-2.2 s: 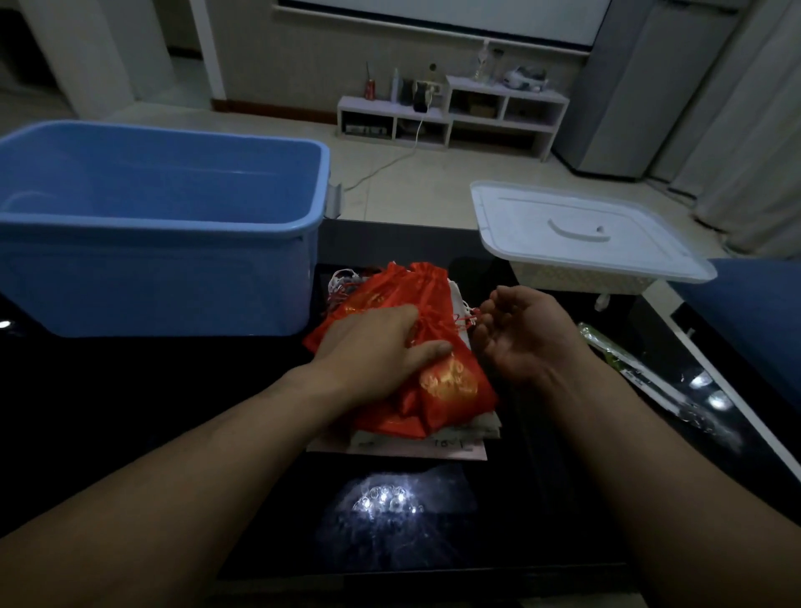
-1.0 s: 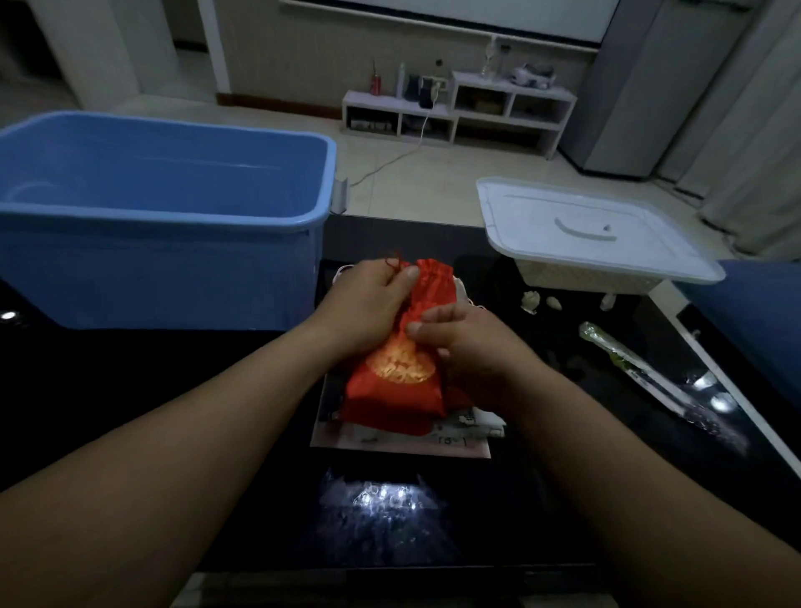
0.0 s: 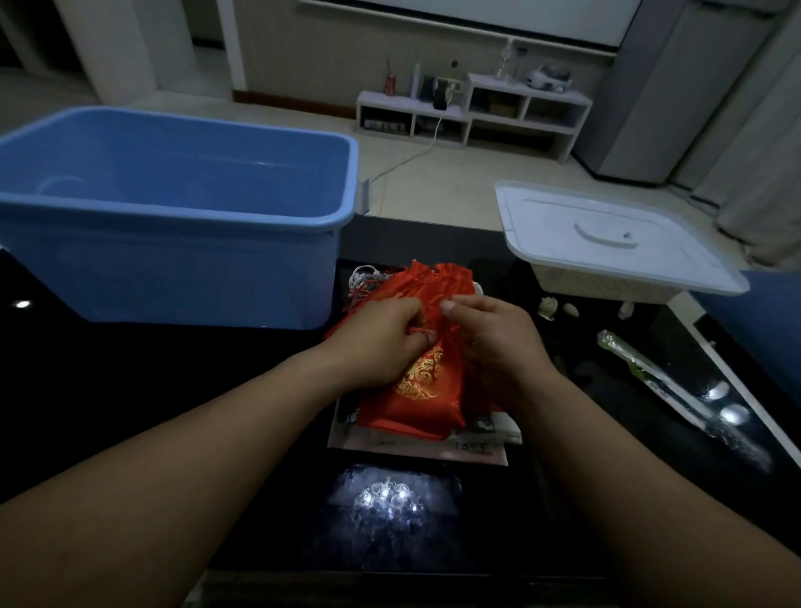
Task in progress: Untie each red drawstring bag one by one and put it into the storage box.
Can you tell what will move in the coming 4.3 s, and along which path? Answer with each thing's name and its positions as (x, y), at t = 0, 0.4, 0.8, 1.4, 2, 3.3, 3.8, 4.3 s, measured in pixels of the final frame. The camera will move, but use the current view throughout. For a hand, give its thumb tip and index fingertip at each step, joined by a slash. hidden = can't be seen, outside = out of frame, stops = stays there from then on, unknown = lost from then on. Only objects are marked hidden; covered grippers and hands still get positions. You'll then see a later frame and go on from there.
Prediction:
red drawstring bag with gold emblem: (419, 379) (415, 385) (416, 394) (413, 402) (417, 399) stops
left hand: (434, 334)/(418, 337) (408, 265)/(422, 300) (421, 254)/(439, 287) (442, 257)/(458, 284) (420, 318)/(427, 290) (403, 289)/(397, 303) (438, 288)/(440, 305) (443, 278)/(440, 290)
right hand: (440, 308)/(438, 307) (436, 318)/(436, 319) (430, 320)/(426, 322) (425, 331)/(419, 332) (433, 320)/(432, 325) (434, 340)/(428, 339) (451, 316)/(448, 314) (430, 328)/(424, 322)

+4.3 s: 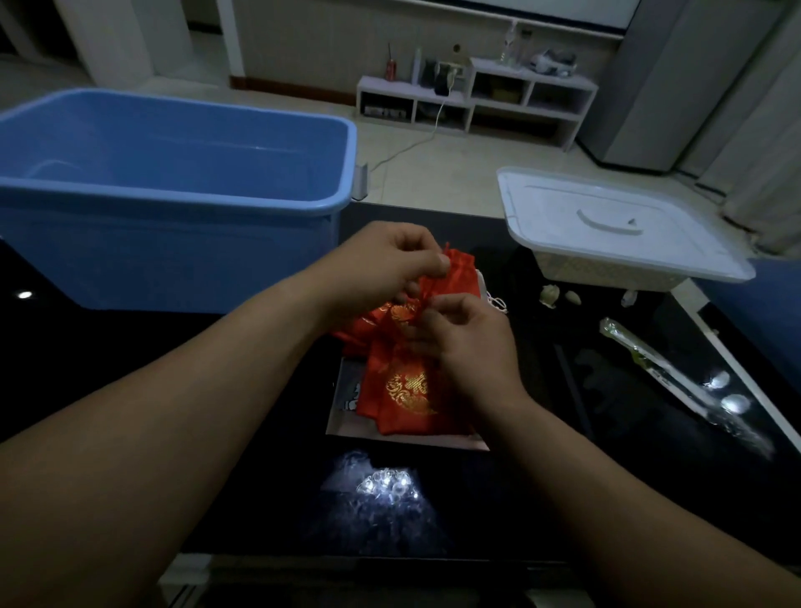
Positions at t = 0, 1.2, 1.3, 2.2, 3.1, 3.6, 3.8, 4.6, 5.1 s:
red drawstring bag with gold emblem: (417, 382) (420, 385) (421, 387) (421, 385) (426, 386) (423, 366) (424, 356) stops
left hand: (444, 263)/(440, 275) (420, 337)/(410, 319) (416, 322)/(410, 323) (410, 321)/(404, 322) (417, 286)/(413, 309) (401, 291)/(402, 314) (394, 285)/(399, 309) (428, 292)/(421, 318) (381, 253)/(395, 283)
right hand: (430, 315)/(424, 309) (425, 319)/(420, 322) (427, 319)/(422, 323) (428, 322)/(427, 319) (414, 325)/(426, 320) (469, 295)/(455, 300) (474, 295)/(464, 295) (511, 279)/(505, 283) (516, 302)/(514, 311)

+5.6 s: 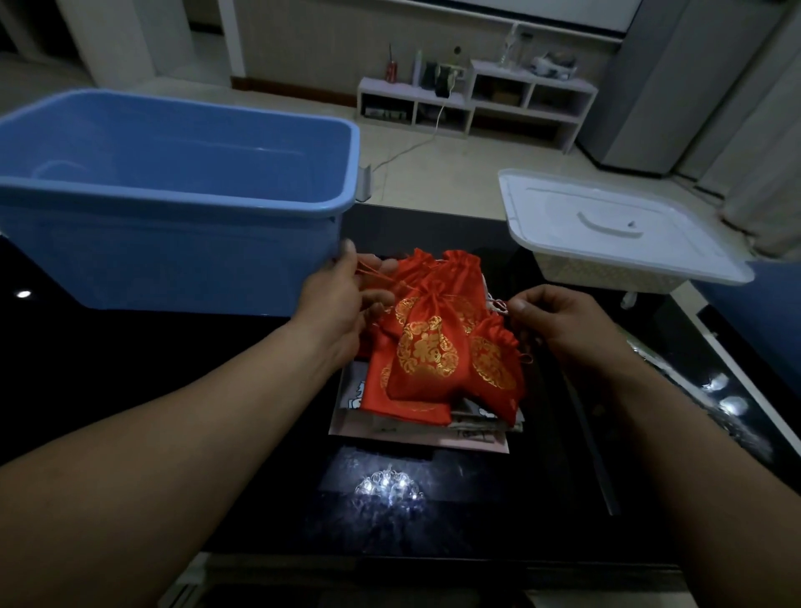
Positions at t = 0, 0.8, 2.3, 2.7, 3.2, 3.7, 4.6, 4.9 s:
red drawstring bag with gold emblem: (428, 346) (426, 360) (422, 376) (423, 374) (427, 370) (423, 377) (452, 401) (452, 398)
left hand: (348, 243)/(380, 264) (445, 258)/(451, 291) (448, 238)/(449, 208) (424, 316)/(425, 308) (415, 313)/(405, 321) (421, 292)/(421, 301) (434, 329)/(426, 334) (428, 325)/(435, 335)
right hand: (511, 305)/(510, 317) (445, 309)/(439, 285) (433, 309)/(426, 323) (442, 305)/(427, 311) (451, 302)/(441, 303) (444, 317)/(438, 311) stops

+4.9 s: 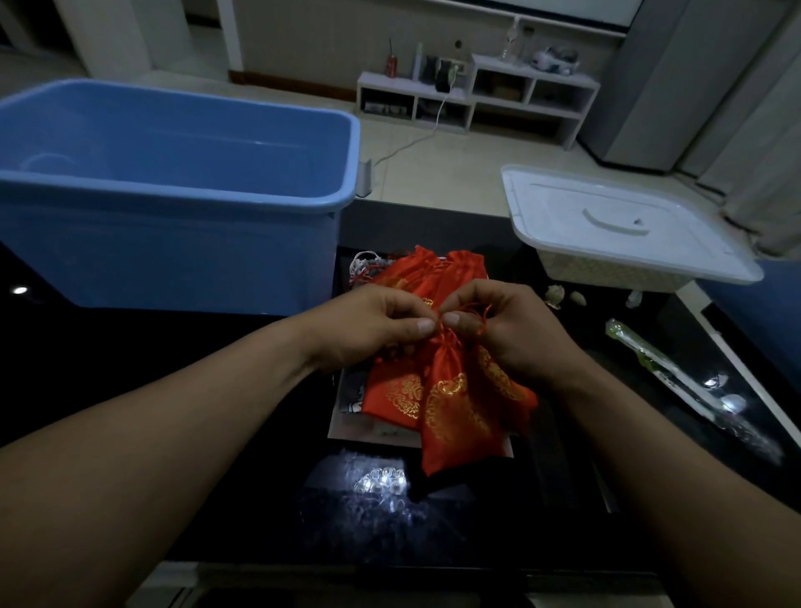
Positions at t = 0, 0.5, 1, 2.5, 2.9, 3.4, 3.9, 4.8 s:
red drawstring bag with gold emblem: (456, 401) (452, 402) (432, 405) (432, 402) (436, 402) (438, 388) (432, 385) (235, 172)
left hand: (430, 325)/(437, 335) (440, 324)/(434, 332) (434, 326)/(432, 327) (433, 323)/(429, 318) (436, 319)/(427, 328) (419, 307)/(409, 319) (454, 313)/(426, 337) (79, 72)/(66, 63)
right hand: (444, 320)/(443, 317) (441, 313)/(440, 310) (448, 319)/(442, 316) (437, 315)/(435, 316) (441, 311)/(441, 311) (452, 312)/(452, 321) (460, 298)/(458, 307) (266, 125)/(276, 132)

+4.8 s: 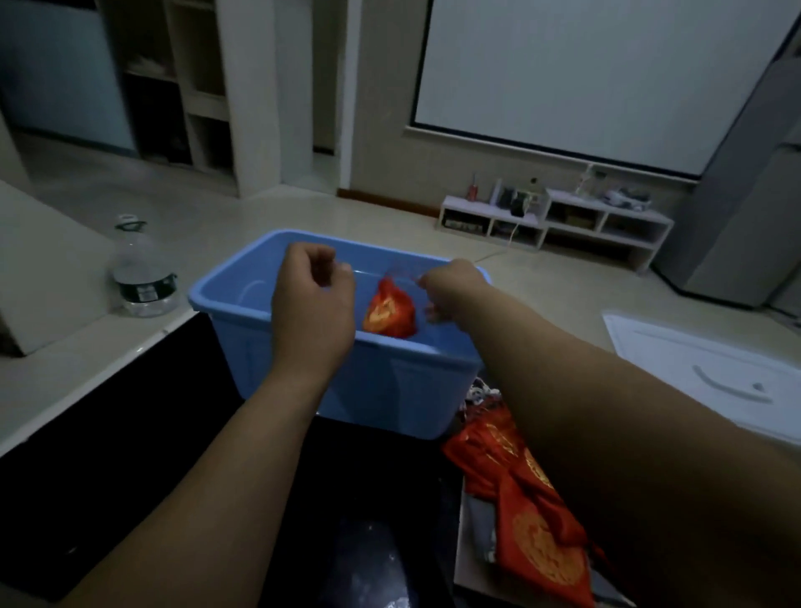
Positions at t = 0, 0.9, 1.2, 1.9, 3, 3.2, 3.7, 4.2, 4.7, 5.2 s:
red drawstring bag with gold emblem: hidden (655, 559) (625, 515) (571, 515) (574, 522) (590, 550) (583, 541) (566, 555) (572, 551) (571, 547)
left hand: (338, 261)/(332, 255) (628, 543)/(608, 543) (605, 458)/(603, 477) (544, 438)/(557, 446) (519, 392)/(539, 418) (605, 470)/(584, 466) (576, 422)/(580, 454) (581, 437)/(582, 461) (569, 474)/(562, 476) (582, 444)/(581, 449)
right hand: (425, 281)/(427, 283) (659, 562)/(663, 567) (622, 494)/(602, 481) (610, 444)/(578, 445) (654, 448)/(621, 458) (626, 429)/(605, 457) (593, 461)/(588, 441) (569, 475)/(561, 459) (581, 463)/(580, 463) (571, 484)/(557, 483)

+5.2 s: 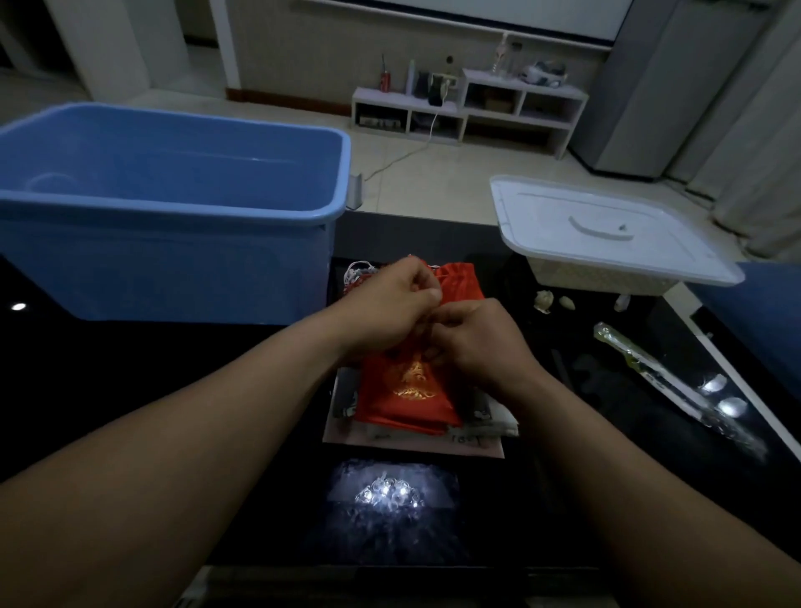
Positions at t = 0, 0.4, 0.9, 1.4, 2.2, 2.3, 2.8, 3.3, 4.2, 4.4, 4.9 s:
red drawstring bag with gold emblem: (417, 382) (416, 383) (416, 381) (416, 378) (426, 380) (425, 381) (426, 380) (428, 381) (440, 374) (438, 346) (265, 94)
left hand: (435, 291)/(436, 296) (429, 316)/(432, 299) (421, 327)/(417, 337) (429, 331)/(427, 325) (429, 327)/(420, 329) (428, 328)/(434, 319) (429, 326)/(428, 326) (429, 327)/(434, 328) (438, 338)/(404, 343) (433, 309)/(435, 317) (142, 84)/(145, 79)
right hand: (434, 333)/(418, 333) (437, 317)/(427, 329) (432, 322)/(427, 323) (433, 324)/(433, 319) (436, 327)/(436, 323) (436, 328)/(432, 325) (441, 328)/(439, 326) (441, 330)/(441, 329) (456, 321)/(455, 326) (452, 298)/(458, 292) (285, 95)/(287, 105)

